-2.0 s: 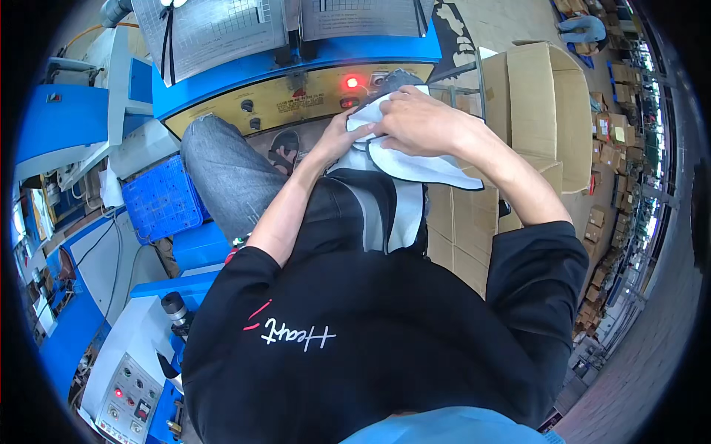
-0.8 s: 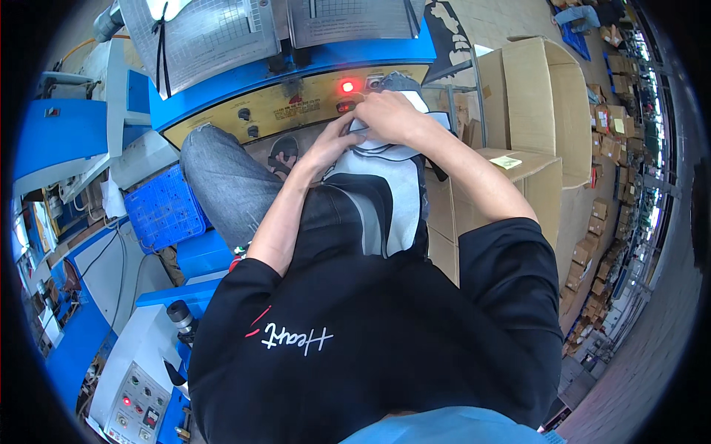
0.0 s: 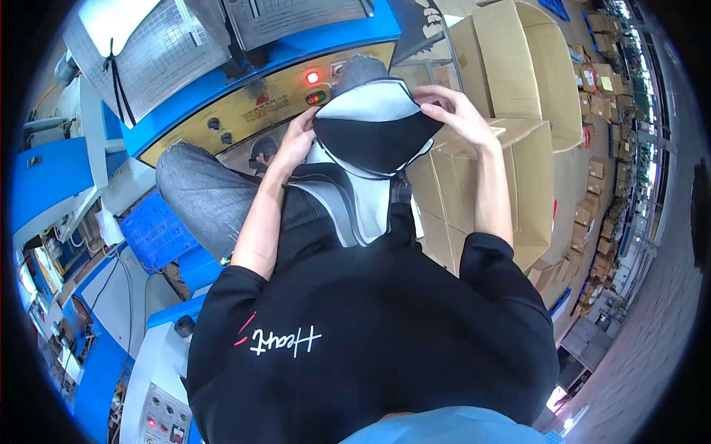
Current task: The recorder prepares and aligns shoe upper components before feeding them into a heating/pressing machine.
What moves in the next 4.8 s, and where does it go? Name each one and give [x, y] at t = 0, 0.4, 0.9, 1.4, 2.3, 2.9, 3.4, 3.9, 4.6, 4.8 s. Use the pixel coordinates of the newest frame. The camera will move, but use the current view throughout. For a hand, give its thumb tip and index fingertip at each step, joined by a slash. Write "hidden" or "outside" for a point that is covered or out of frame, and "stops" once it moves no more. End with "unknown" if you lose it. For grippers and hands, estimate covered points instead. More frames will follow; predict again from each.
thick stack of black-and-white shoe uppers: [370, 150] [369, 150] [364, 151] [362, 153] [361, 172] [362, 166] [367, 170] [356, 165] [292, 141] [301, 132]
left hand: [325, 133]/[332, 107] [323, 130]/[330, 108] [325, 129]/[329, 107] [325, 131]/[331, 113] [331, 151]/[324, 138] [323, 129]/[333, 120] [298, 138]/[340, 136] [314, 144]/[344, 133] [260, 128]/[267, 109] [274, 124]/[269, 107]
right hand: [423, 112]/[416, 102] [448, 132]/[430, 118] [430, 127]/[424, 118] [453, 127]/[432, 118] [394, 154]/[395, 136] [395, 149]/[374, 148] [383, 165]/[368, 185] [370, 182]/[370, 153] [335, 180]/[333, 158] [338, 181]/[344, 164]

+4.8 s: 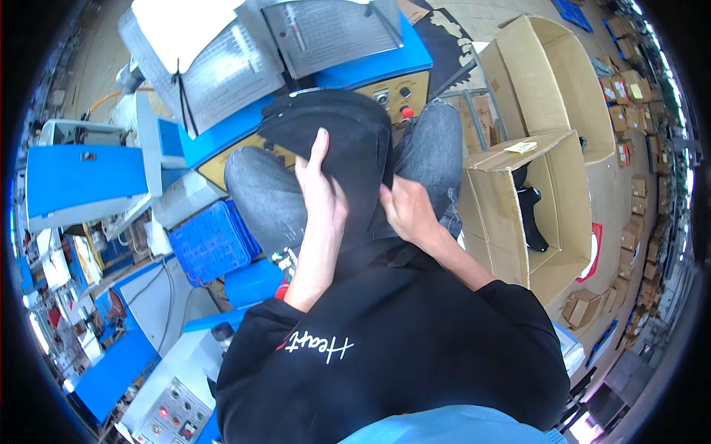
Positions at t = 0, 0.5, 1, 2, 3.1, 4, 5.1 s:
thick stack of black-and-white shoe uppers: [347, 144] [390, 139] [441, 131] [439, 189] [446, 187] [457, 184] [460, 181]
left hand: [324, 134]/[319, 124] [362, 130]/[350, 121] [387, 156]/[370, 141] [403, 185]/[395, 171] [408, 185]/[397, 172] [413, 186]/[406, 174] [415, 186]/[407, 174]
right hand: [380, 188]/[386, 175] [390, 179]/[411, 147] [415, 167]/[428, 152] [508, 220]/[521, 217] [514, 225]/[525, 220] [522, 220]/[528, 214] [526, 216]/[535, 214]

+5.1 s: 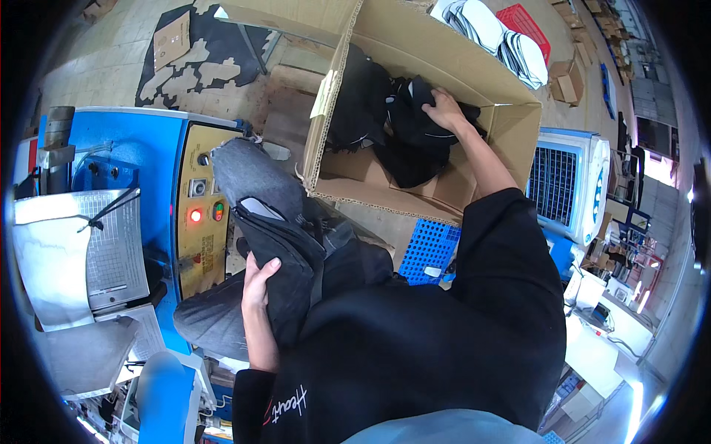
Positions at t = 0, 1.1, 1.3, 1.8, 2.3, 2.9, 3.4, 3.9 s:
thick stack of black-and-white shoe uppers: [287, 253] [253, 298] [253, 307] [250, 306] [260, 275] [188, 174] [153, 157] [156, 169]
small stack of black-and-white shoe uppers: [420, 111] [283, 316] [276, 320] [269, 303] [281, 290] [370, 200] [310, 239] [237, 298]
left hand: [278, 262]/[271, 239] [241, 299]/[248, 261] [227, 299]/[242, 266] [207, 289]/[215, 271] [264, 292]/[252, 248] [183, 186]/[186, 173] [161, 162]/[152, 175] [211, 289]/[222, 249]
right hand: [426, 105]/[435, 90] [256, 305]/[250, 292] [251, 311]/[245, 301] [261, 298]/[258, 293] [275, 283]/[279, 278] [409, 158]/[406, 153] [325, 210]/[325, 207] [220, 282]/[226, 278]

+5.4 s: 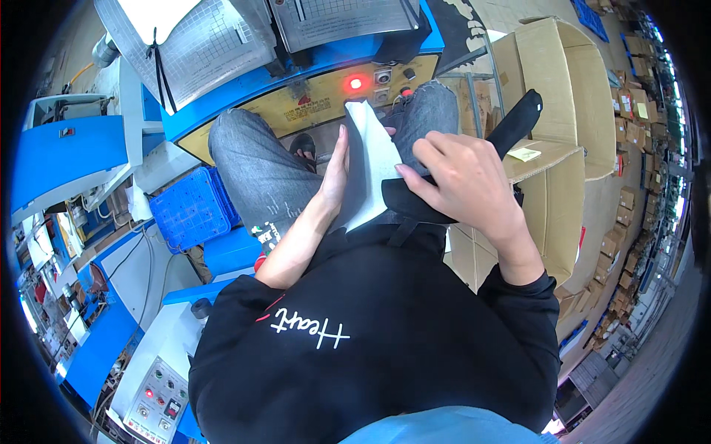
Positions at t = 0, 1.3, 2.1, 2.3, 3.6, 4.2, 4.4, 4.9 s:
small stack of black-and-white shoe uppers: [378, 178] [384, 167] [379, 164] [378, 161] hidden hidden [387, 164] [388, 164]
loose bunch of black-and-white shoe uppers: hidden hidden [519, 215] [519, 215] [502, 216] stops
left hand: [343, 126]/[389, 129] [339, 133]/[368, 127] [371, 133]/[373, 129] [381, 132]/[381, 130] unknown
right hand: [412, 170]/[433, 164] [419, 162]/[426, 145] [459, 164]/[454, 152] [541, 193]/[537, 192] [498, 220]/[508, 217] [496, 221]/[505, 218] [498, 219]/[505, 217] [503, 227]/[509, 229]

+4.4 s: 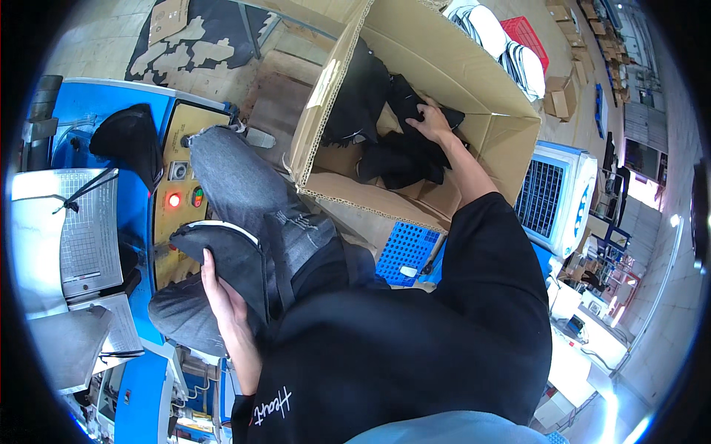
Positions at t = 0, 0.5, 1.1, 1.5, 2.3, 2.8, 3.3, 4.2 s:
small stack of black-and-white shoe uppers: [234, 259] [235, 256] [231, 248] [213, 278] [176, 310] [188, 284] [207, 301] [195, 296]
loose bunch of black-and-white shoe uppers: [413, 109] [416, 114] [486, 135] [321, 307] [269, 294] [249, 295] [239, 226] [272, 271]
left hand: [205, 254]/[216, 240] [208, 252]/[218, 241] [171, 267]/[201, 235] [158, 284]/[178, 252] [136, 315]/[151, 292] [136, 278]/[155, 253] [153, 281]/[179, 256] [152, 284]/[166, 264]
right hand: [410, 123]/[417, 110] [417, 132]/[426, 125] [504, 115]/[506, 86] [336, 372]/[254, 252] [266, 342]/[245, 322] [262, 336]/[236, 326] [265, 314]/[259, 301] [262, 363]/[255, 357]

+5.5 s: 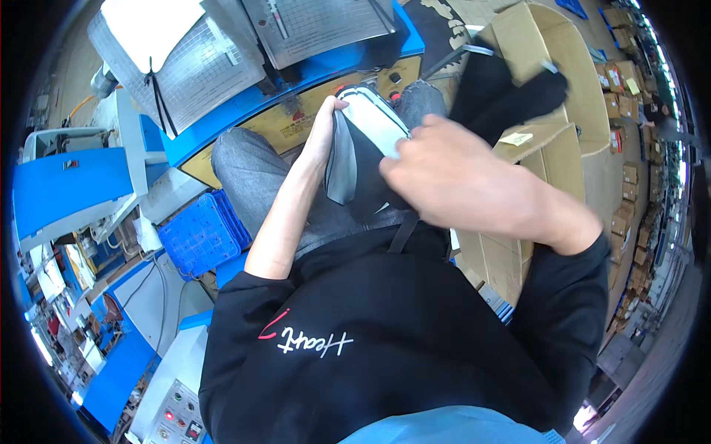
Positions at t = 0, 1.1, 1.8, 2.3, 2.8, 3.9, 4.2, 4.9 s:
small stack of black-and-white shoe uppers: [361, 150] [355, 154] [353, 155] [348, 167] [352, 155] [377, 147] [364, 149] [364, 149]
loose bunch of black-and-white shoe uppers: [489, 105] [407, 125] [379, 147] [401, 164] [402, 170] [405, 141] [382, 149] hidden
left hand: [346, 103]/[371, 112] [325, 107]/[352, 117] [319, 110]/[350, 107] [322, 108]/[356, 104] [325, 92]/[354, 99] [347, 104]/[360, 113] [336, 113]/[345, 116] [329, 115]/[359, 114]
right hand: [420, 197]/[411, 185] [403, 205]/[404, 187] [370, 238]/[377, 226] [398, 152]/[424, 150] [400, 133]/[417, 145] [401, 209]/[399, 208] [361, 225]/[359, 217] [396, 125]/[386, 108]

